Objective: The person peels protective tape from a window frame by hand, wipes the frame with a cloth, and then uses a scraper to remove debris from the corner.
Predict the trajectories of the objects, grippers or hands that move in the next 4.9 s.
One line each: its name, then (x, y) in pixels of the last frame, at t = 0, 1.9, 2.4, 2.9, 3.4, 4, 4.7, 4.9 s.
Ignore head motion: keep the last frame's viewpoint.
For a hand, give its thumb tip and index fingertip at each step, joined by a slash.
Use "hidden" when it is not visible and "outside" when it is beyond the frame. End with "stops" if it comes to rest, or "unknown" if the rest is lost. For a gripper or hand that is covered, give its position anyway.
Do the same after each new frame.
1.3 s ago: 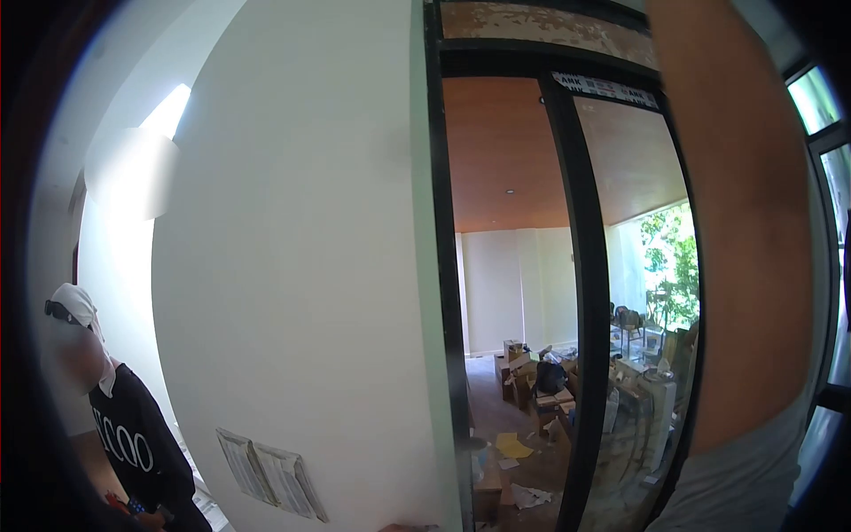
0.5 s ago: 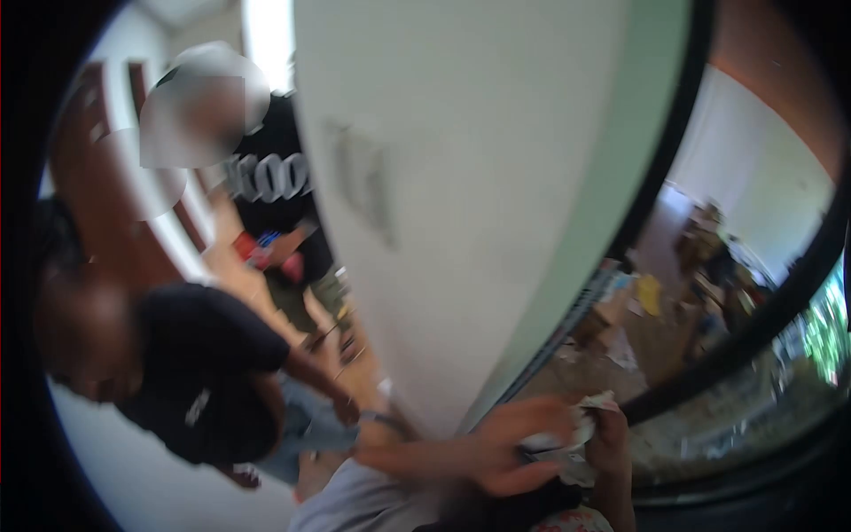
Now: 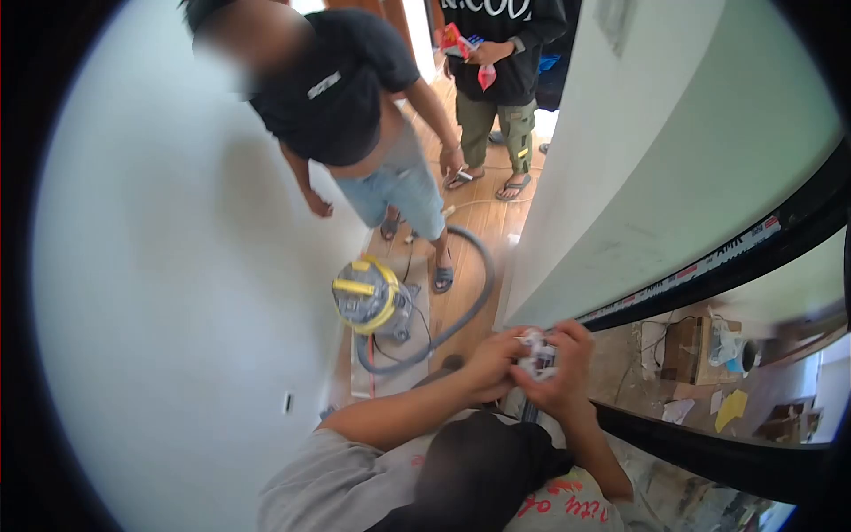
crumpled wad of white protective tape: (536, 355) hidden (357, 493) hidden hidden hidden (305, 449) (308, 442)
black-framed sliding glass door: (705, 485) (705, 485) (705, 485) (705, 485) (705, 485) (604, 521) (567, 528) outside
left hand: (522, 348)/(536, 329) (392, 473)/(392, 471) (359, 493)/(363, 491) (342, 460)/(341, 462) (344, 470)/(341, 472) (317, 472)/(316, 468) (313, 441)/(309, 446) (318, 434)/(313, 439)
right hand: (514, 360)/(539, 329) (415, 524)/(426, 515) outside outside unknown

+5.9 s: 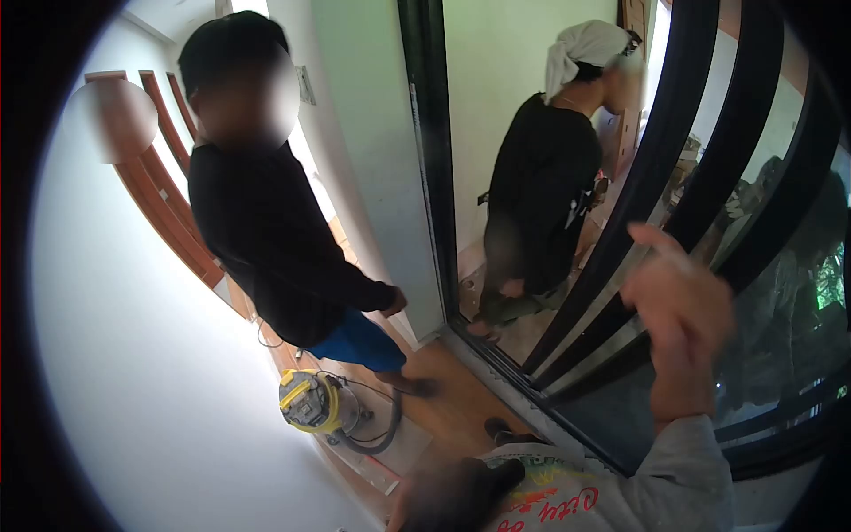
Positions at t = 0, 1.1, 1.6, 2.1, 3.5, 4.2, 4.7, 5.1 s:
long white protective tape strip: hidden hidden (409, 174) (409, 174) (399, 242) (403, 295) (403, 322) (397, 356)
left hand: (412, 468)/(416, 470) (400, 484)/(400, 483) (380, 465)/(379, 463) (366, 346)/(371, 349) (411, 242)/(415, 251) (388, 345)/(390, 353) (377, 399)/(379, 407) (362, 433)/(363, 442)
right hand: (646, 308)/(646, 301) (426, 444)/(429, 435) (413, 165)/(415, 158) (419, 93)/(417, 89) (402, 273)/(404, 274) (411, 300)/(407, 309) (407, 314)/(404, 320) (401, 353)/(403, 359)

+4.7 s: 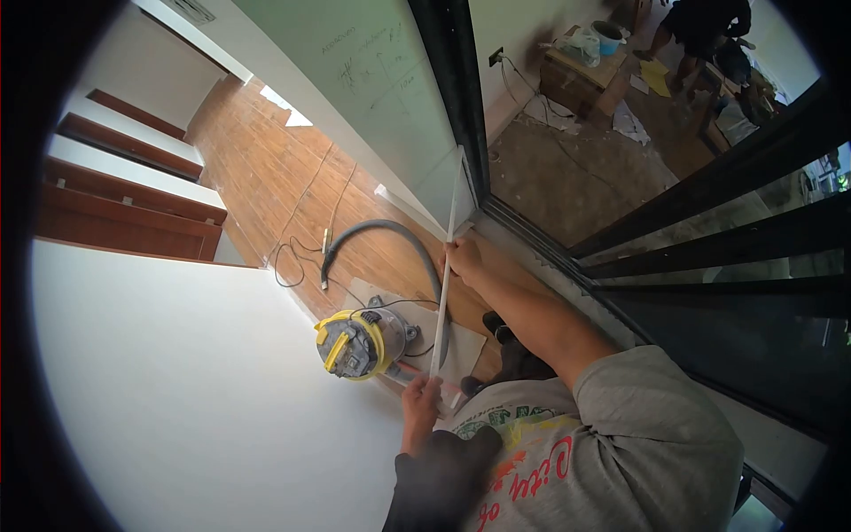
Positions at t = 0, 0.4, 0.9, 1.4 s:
long white protective tape strip: (445, 273) (445, 312) (442, 349) (425, 425)
left hand: (435, 379)/(439, 384) (427, 416)/(430, 422) (420, 448)/(419, 452) (402, 486)/(402, 488)
right hand: (443, 243)/(439, 251) (444, 289)/(448, 294) (443, 333)/(445, 337) (431, 406)/(437, 409)

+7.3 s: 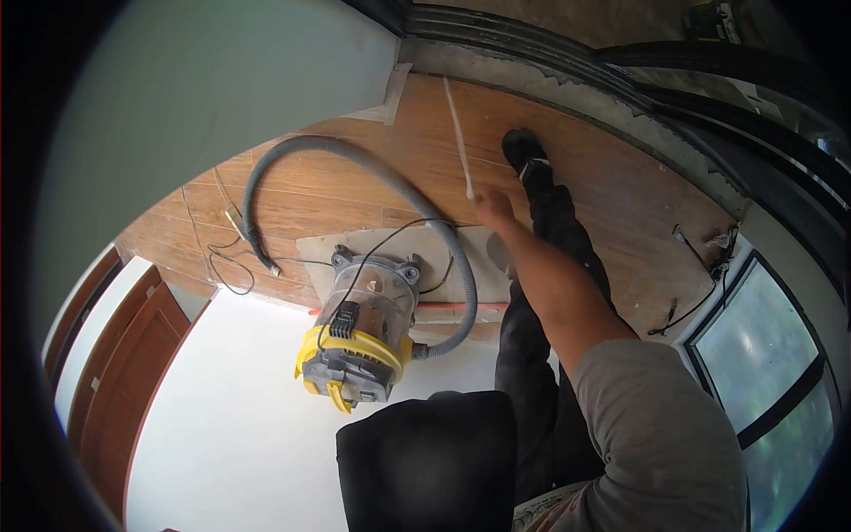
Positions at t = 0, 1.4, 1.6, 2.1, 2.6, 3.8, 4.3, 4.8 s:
long white protective tape strip: hidden hidden (773, 497) (771, 505) (786, 472) hidden hidden hidden

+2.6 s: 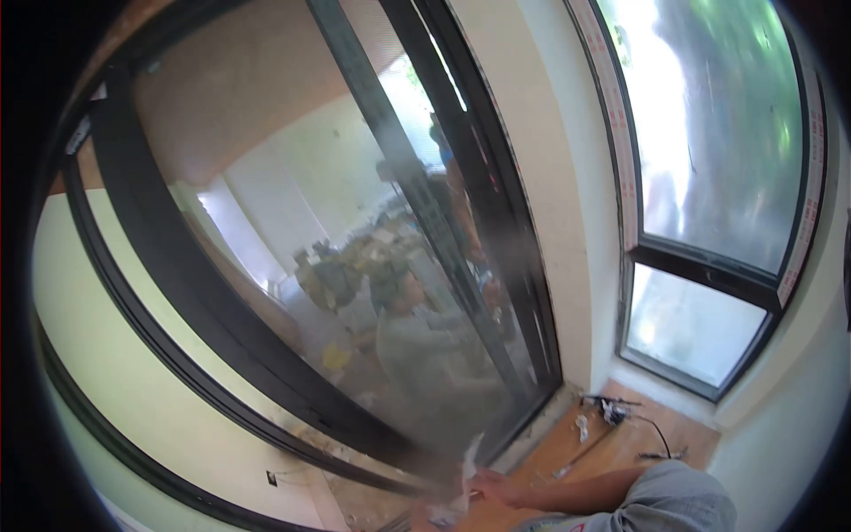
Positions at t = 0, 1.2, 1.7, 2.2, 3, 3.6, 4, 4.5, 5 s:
long white protective tape strip: (459, 495) (436, 506) hidden hidden (593, 475) (602, 485) (613, 489) (628, 439) (606, 412)
right hand: (465, 485)/(457, 476) (436, 524)/(420, 500) unknown

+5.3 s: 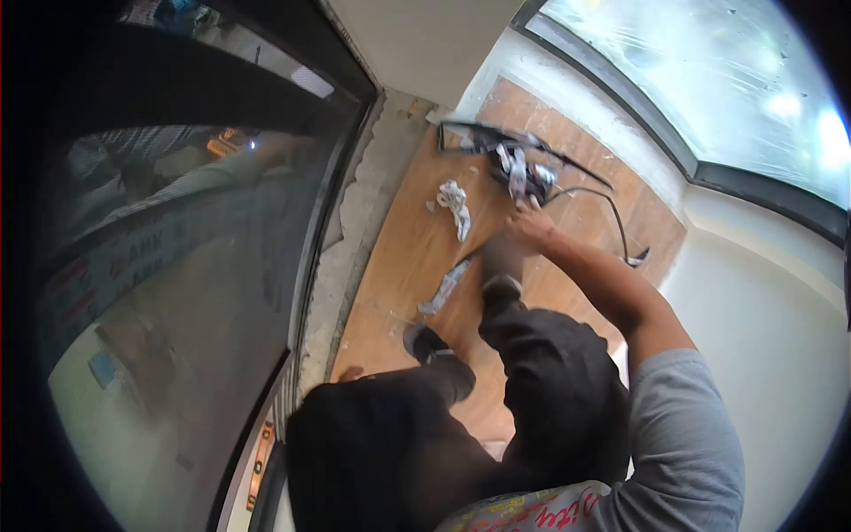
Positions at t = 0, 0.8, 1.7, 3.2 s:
long white protective tape strip: (524, 207) (577, 175) hidden hidden
left hand: (375, 378)/(360, 363) (382, 282)/(371, 262) (393, 244)/(348, 203) unknown
right hand: (516, 241)/(514, 228) (593, 189)/(589, 161) unknown

